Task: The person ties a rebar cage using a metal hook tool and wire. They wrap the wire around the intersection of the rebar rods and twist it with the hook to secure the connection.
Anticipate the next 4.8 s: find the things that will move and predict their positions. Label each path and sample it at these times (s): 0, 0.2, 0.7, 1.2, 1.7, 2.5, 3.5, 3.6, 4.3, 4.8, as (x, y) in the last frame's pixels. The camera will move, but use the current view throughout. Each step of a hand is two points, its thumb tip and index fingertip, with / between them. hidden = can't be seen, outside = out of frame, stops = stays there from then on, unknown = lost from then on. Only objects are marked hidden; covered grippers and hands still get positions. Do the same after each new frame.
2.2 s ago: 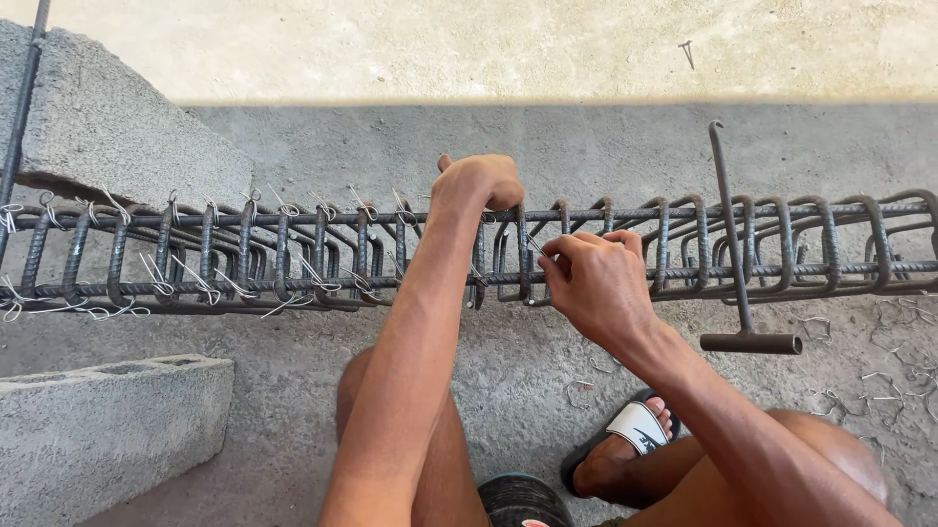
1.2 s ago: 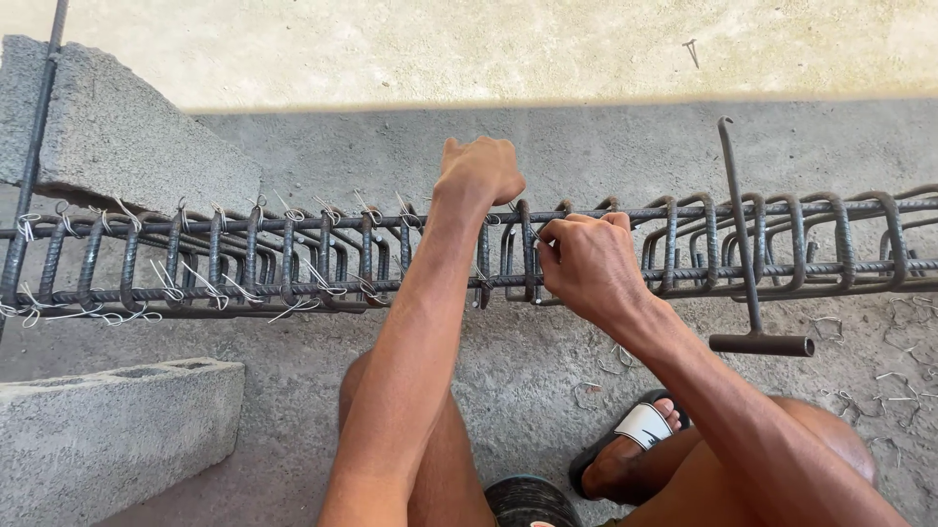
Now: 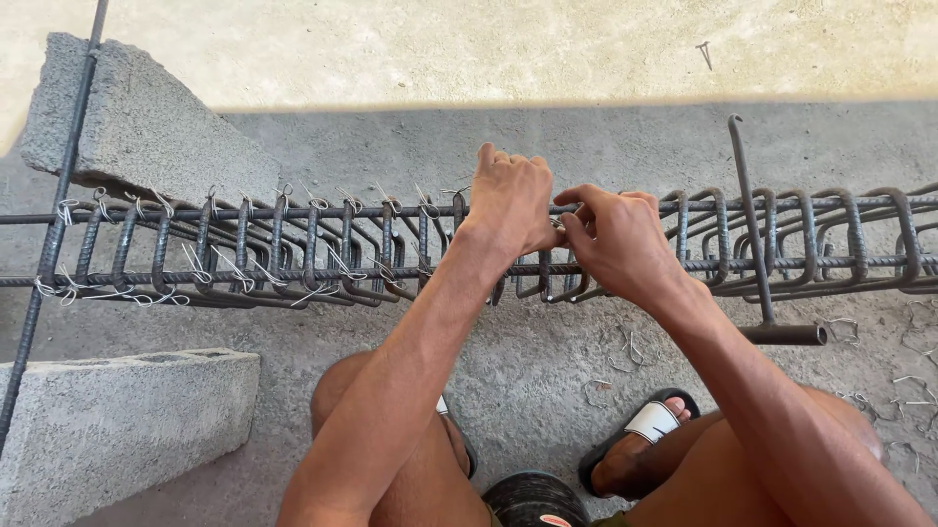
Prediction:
T-handled metal hook tool: (756, 242) (756, 242) (756, 242) (756, 242) (757, 243) (743, 256) (537, 332) (537, 331) (555, 327) (567, 324)
looped silver tie wire: (558, 222) (561, 220) (549, 203) hidden hidden hidden (531, 194) (532, 193) (535, 196) (540, 188)
left hand: (542, 220)/(522, 184) (562, 225)/(521, 184) (557, 200)/(521, 186) (525, 184)/(521, 193) (520, 182)/(519, 193) (548, 186)/(524, 177) (550, 185)/(533, 178) (550, 185)/(532, 178) (550, 188)/(529, 181) (557, 176)/(532, 184)
right hand: (567, 217)/(563, 203) (579, 202)/(567, 192) (611, 196)/(603, 182) (682, 218)/(688, 198) (740, 265)/(760, 240) (767, 304)/(748, 263) (550, 387)/(543, 346) (554, 403)/(543, 349) (565, 403)/(572, 373) (570, 383)/(585, 367)

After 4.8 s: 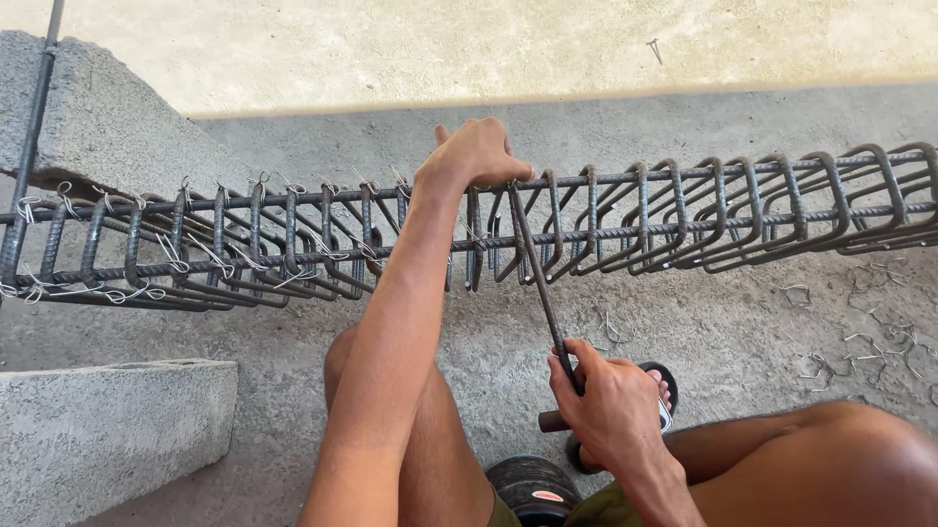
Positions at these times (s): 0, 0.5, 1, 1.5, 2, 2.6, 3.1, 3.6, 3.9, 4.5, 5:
T-handled metal hook tool: (547, 302) (550, 302) (557, 305) (574, 304) (605, 283) (592, 297) (576, 304) (579, 307) (572, 303) (557, 305) (547, 311)
looped silver tie wire: (511, 183) (517, 180) (515, 182) (524, 193) (530, 182) (528, 184) (529, 188) (529, 187) (508, 195) (497, 195) (499, 195)
left hand: (527, 171)/(503, 179) (531, 166)/(514, 176) (512, 159)/(518, 165) (519, 173)/(499, 174) (520, 164)/(510, 178) (527, 163)/(503, 174) (526, 167)/(502, 175) (524, 158)/(503, 171) (493, 163)/(480, 176) (474, 176)/(486, 192) (473, 174)/(493, 180)
right hand: (555, 366)/(567, 350) (557, 368)/(560, 357) (565, 366)/(559, 363) (609, 357)/(580, 350) (697, 386)/(633, 319) (638, 411)/(608, 326) (604, 404)/(596, 356) (588, 379)/(590, 376) (600, 392)/(595, 373) (592, 422)/(582, 385) (592, 422)/(569, 384)

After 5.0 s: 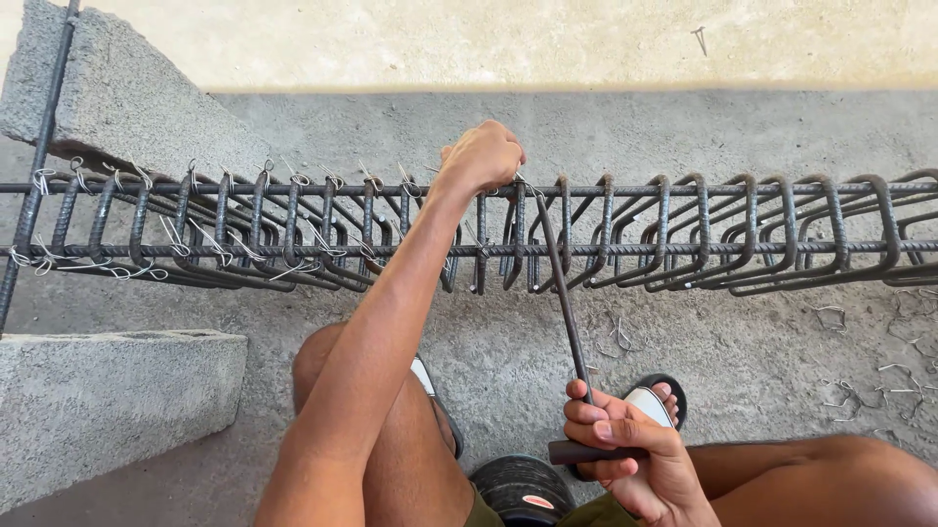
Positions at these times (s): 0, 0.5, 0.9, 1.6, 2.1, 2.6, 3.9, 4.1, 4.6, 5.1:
T-handled metal hook tool: (566, 310) (562, 314) (580, 316) (616, 299) (616, 301) (534, 321) (564, 315) (562, 314) (553, 320) (561, 320)
looped silver tie wire: (526, 183) (532, 184) (537, 192) (540, 179) stops
left hand: (501, 160)/(522, 167) (497, 161)/(507, 165) (534, 174)/(520, 178) (542, 174)/(535, 176) (520, 170)/(547, 178) (529, 157)/(540, 164) (527, 165)/(527, 165) stops
right hand: (602, 430)/(581, 388) (596, 424)/(573, 386) (609, 400)/(585, 389) (644, 371)/(662, 363) (640, 380)/(635, 369) (539, 387)/(525, 380) (557, 393)/(544, 384) stops

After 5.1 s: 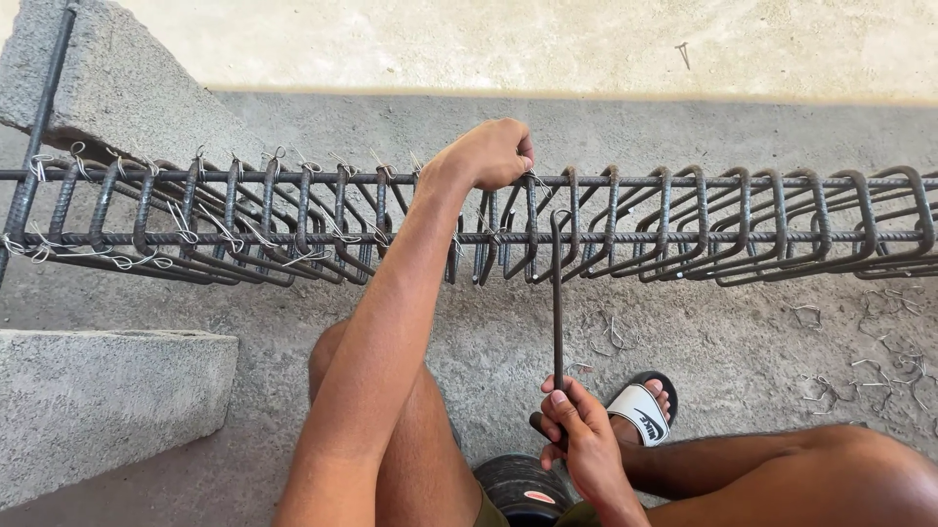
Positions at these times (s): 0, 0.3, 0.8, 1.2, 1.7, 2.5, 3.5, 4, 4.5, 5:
T-handled metal hook tool: (557, 316) (549, 316) (570, 246) (555, 236) (658, 163) (657, 145) (515, 142) stops
left hand: (527, 165)/(525, 167) (525, 167)/(524, 168) (521, 165)/(522, 168) (531, 164)/(531, 170) (520, 152)/(518, 144) (522, 165)/(525, 173) (517, 166)/(515, 182) (522, 168)/(513, 179) stops
right hand: (552, 394)/(539, 386) (554, 392)/(540, 386) (563, 307)/(542, 313) (554, 299)/(537, 312) (652, 255)/(648, 262) (651, 190)/(643, 216) (514, 208)/(540, 198) (515, 205)/(541, 199) stops

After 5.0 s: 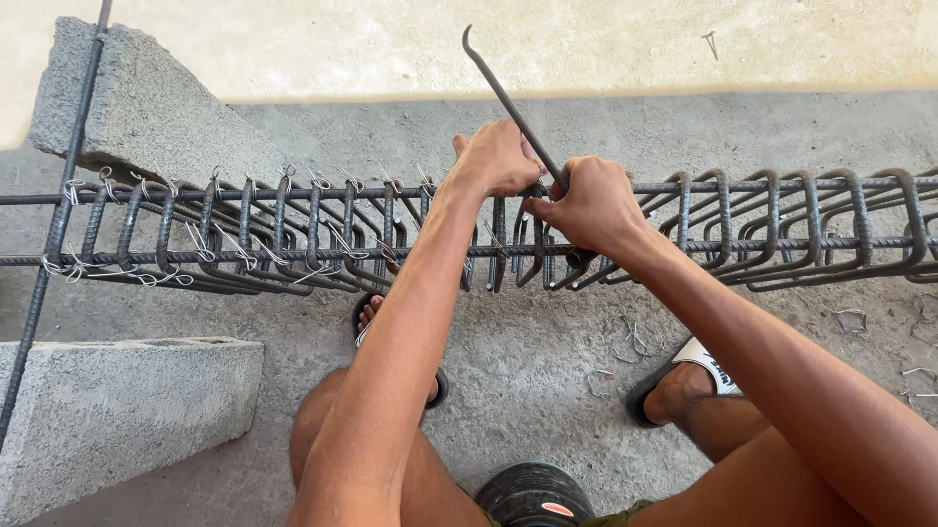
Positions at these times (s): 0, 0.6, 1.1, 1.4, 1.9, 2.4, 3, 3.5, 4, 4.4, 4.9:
T-handled metal hook tool: (533, 141) (541, 149) (586, 258) (555, 274) (552, 274) (531, 284) (533, 266) (533, 264) (563, 267) (558, 271) (730, 350)
left hand: (529, 168)/(531, 177) (527, 168)/(531, 178) (525, 206)/(525, 196) (530, 209)/(528, 191) (532, 213)/(527, 192) (490, 168)/(511, 159) (494, 166)/(507, 167) (498, 165)/(512, 169) (504, 170)/(512, 168) (498, 170)/(510, 167) (596, 54)/(545, 99)
right hand: (531, 211)/(554, 207) (544, 195)/(562, 198) (598, 288)/(575, 306) (560, 305)/(538, 318) (558, 309)/(534, 323) (543, 317)/(516, 327) (546, 287)/(514, 292) (543, 292)/(513, 296) (567, 305)/(539, 308) (563, 305)/(537, 310) (737, 395)/(706, 398)

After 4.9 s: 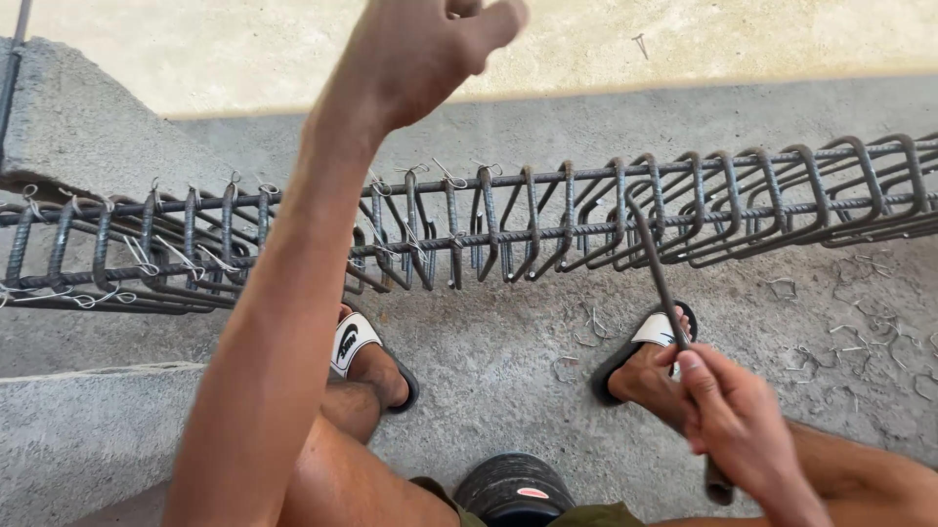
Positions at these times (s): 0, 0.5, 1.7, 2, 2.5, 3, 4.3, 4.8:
T-handled metal hook tool: (674, 319) (709, 246) (691, 226) (682, 209) (679, 200) (694, 164) stops
bent silver tie wire: (566, 362) hidden (578, 377) (607, 376) (621, 375) (541, 228) (602, 225) (603, 236)
left hand: (530, 47)/(487, 91) (575, 373)/(569, 369) (561, 381)/(561, 381) (582, 373)/(588, 373) (586, 374)/(593, 380) (539, 256)/(555, 231) (598, 199)/(588, 234) (605, 189)/(594, 235)
right hand: (684, 360)/(658, 366) (728, 275)/(718, 288) (696, 263)/(708, 231) (687, 248)/(693, 212) (672, 233)/(687, 205) (607, 252)/(590, 205) (627, 212)/(599, 260) (626, 241)/(601, 271)

